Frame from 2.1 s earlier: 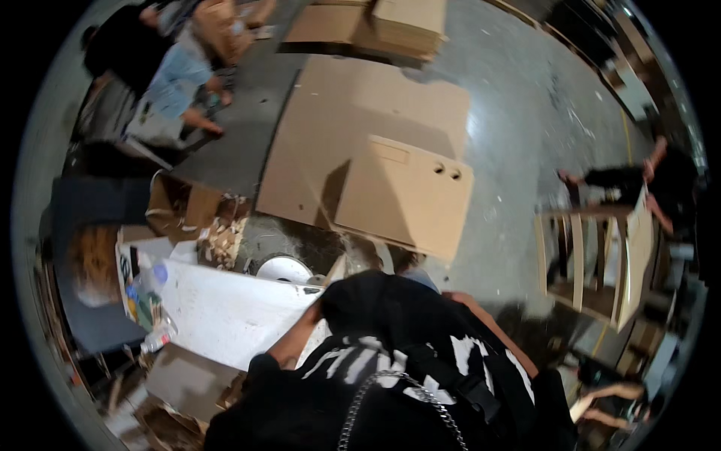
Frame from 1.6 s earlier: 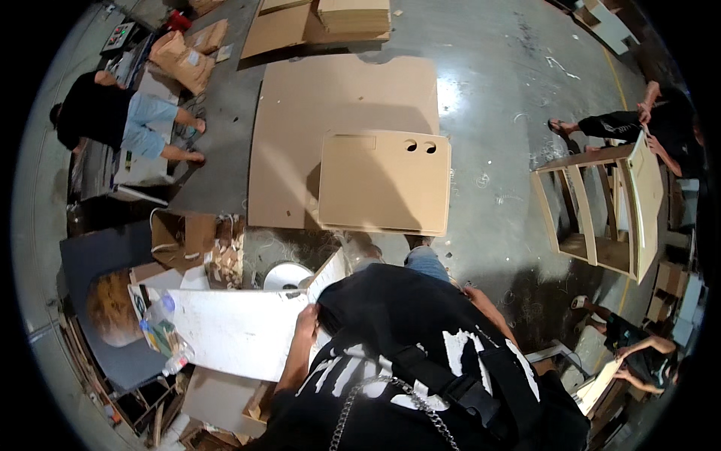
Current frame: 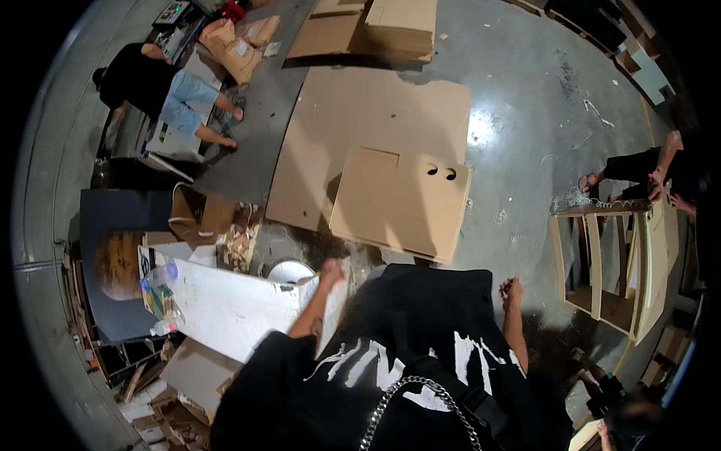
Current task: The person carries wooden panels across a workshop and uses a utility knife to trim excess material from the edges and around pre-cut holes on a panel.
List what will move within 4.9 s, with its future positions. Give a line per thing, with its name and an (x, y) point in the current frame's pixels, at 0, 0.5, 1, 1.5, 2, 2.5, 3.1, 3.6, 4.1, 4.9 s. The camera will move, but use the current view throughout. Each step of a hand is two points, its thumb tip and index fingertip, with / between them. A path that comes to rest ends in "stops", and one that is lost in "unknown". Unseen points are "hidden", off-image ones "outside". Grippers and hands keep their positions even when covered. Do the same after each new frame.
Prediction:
stack of tan panels with two round holes: (401, 204) (401, 204) (401, 207) (400, 207) (408, 219) (420, 238) (424, 245) (422, 239) (421, 234) (478, 249)
left hand: (340, 260)/(342, 263) (339, 234)/(321, 232) (326, 214)/(326, 221) (323, 210)/(327, 217) (331, 237)/(336, 243) (356, 275)/(361, 279) unknown
right hand: (517, 275)/(508, 278) (460, 261)/(465, 262) (458, 255)/(459, 260) (465, 255)/(458, 255) (479, 253)/(474, 263) (500, 260)/(502, 264) (498, 260)/(498, 264) (493, 254)/(504, 253) (492, 203)/(491, 206) (560, 295)/(547, 293)

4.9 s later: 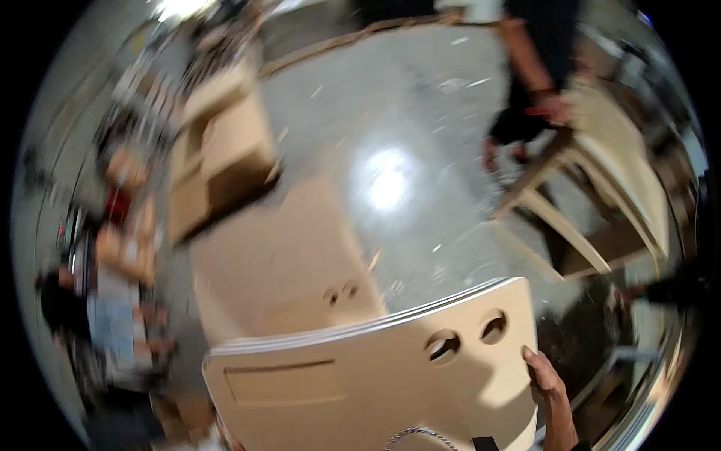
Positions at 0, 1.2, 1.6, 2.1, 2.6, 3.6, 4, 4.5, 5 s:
stack of tan panels with two round holes: (383, 383) outside hidden hidden hidden hidden hidden hidden hidden
left hand: (259, 397)/(276, 390) (631, 359)/(615, 366) (662, 340)/(650, 352) (665, 358)/(655, 367) (647, 393)/(633, 395) (596, 380)/(583, 376) (587, 354)/(572, 341) (625, 322)/(615, 311) (630, 268)/(622, 266)

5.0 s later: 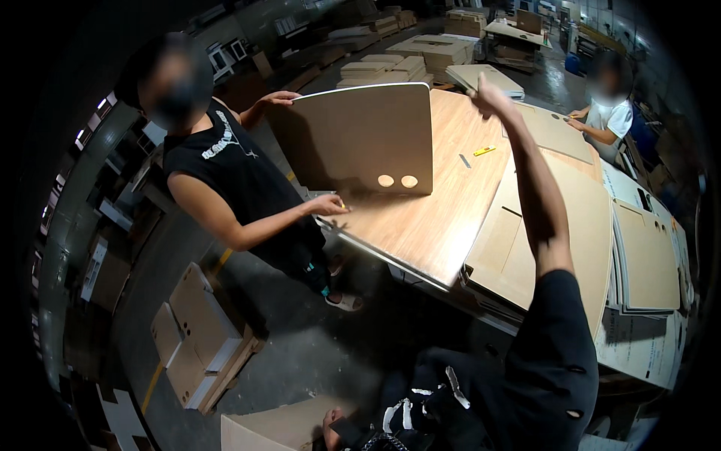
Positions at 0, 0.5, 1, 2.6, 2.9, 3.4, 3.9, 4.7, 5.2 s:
left hand: (332, 409)/(334, 410) (330, 397)/(333, 399) (312, 394)/(320, 397) (226, 253)/(230, 260) (228, 227)/(229, 234) (289, 119)/(291, 119) (317, 105)/(317, 106) (343, 99)/(350, 97) (342, 94)/(349, 91)
right hand: (464, 95)/(476, 81) (394, 219)/(389, 219) (311, 332)/(307, 316) (296, 241)/(301, 239) (287, 231)/(292, 235) (299, 215)/(299, 219) (340, 140)/(343, 143) (295, 132)/(297, 139) (292, 132)/(292, 137)

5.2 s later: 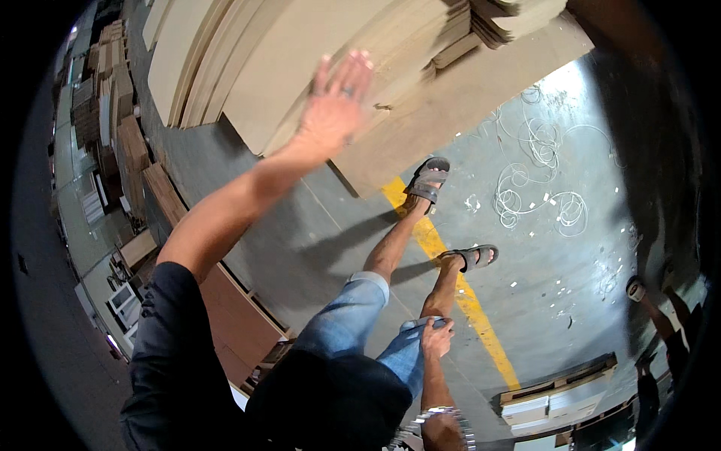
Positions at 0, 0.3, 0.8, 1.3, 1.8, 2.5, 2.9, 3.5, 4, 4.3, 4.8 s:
left hand: (360, 101)/(371, 62) (351, 68)/(374, 44) (315, 82)/(362, 64) (348, 64)/(381, 45) (343, 105)/(374, 72) (400, 44)/(412, 9) (339, 99)/(353, 68) (409, 52)/(413, 10) (352, 103)/(364, 48) (412, 40)/(442, 3) (306, 142)/(330, 131)
right hand: (432, 320)/(449, 322) (434, 319)/(452, 321) (434, 318)/(452, 320) (434, 318)/(452, 320) (433, 318)/(451, 319) (434, 318)/(452, 321) (431, 318)/(449, 320) (430, 318)/(448, 320) (426, 317)/(443, 320) (425, 316)/(443, 319) (419, 314)/(435, 318)

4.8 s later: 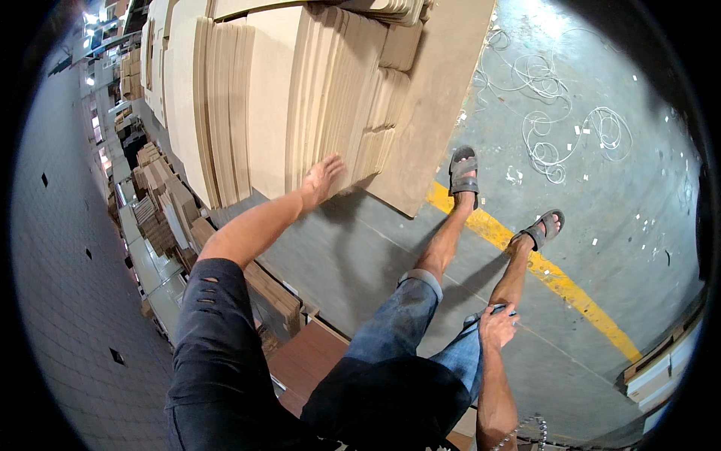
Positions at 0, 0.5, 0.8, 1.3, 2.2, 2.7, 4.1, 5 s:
left hand: (324, 187)/(343, 170) (321, 180)/(331, 161) (322, 264)/(323, 256) (212, 395)/(241, 435) (383, 314)/(382, 311) (432, 226)/(429, 226) unknown
right hand: (494, 309)/(512, 309) (496, 305)/(515, 304) (511, 303)/(533, 298) unknown

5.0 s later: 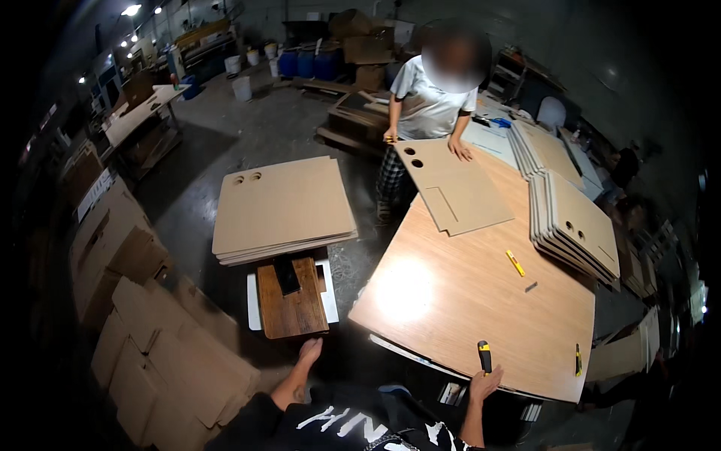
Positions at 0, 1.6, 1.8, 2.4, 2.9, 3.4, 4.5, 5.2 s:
black and yellow utility knife: (484, 356) (489, 314) stops
long narrow tan board with rounded corners: (186, 366) (186, 366) (186, 366) (186, 366) (186, 366) (186, 366) (161, 375) (171, 411)
left hand: (320, 340)/(319, 346) (336, 335)/(335, 347) (303, 384)/(306, 392) (282, 437)/(287, 440) (308, 447)/(315, 449) (238, 415)/(250, 416) (180, 413)/(178, 409) outside
right hand: (484, 373)/(499, 366) (467, 301)/(476, 291) (428, 288)/(437, 276) (286, 309)/(278, 290) (279, 323)/(269, 308) (299, 291)/(296, 278) (273, 355)/(276, 353) (205, 332)/(198, 333)

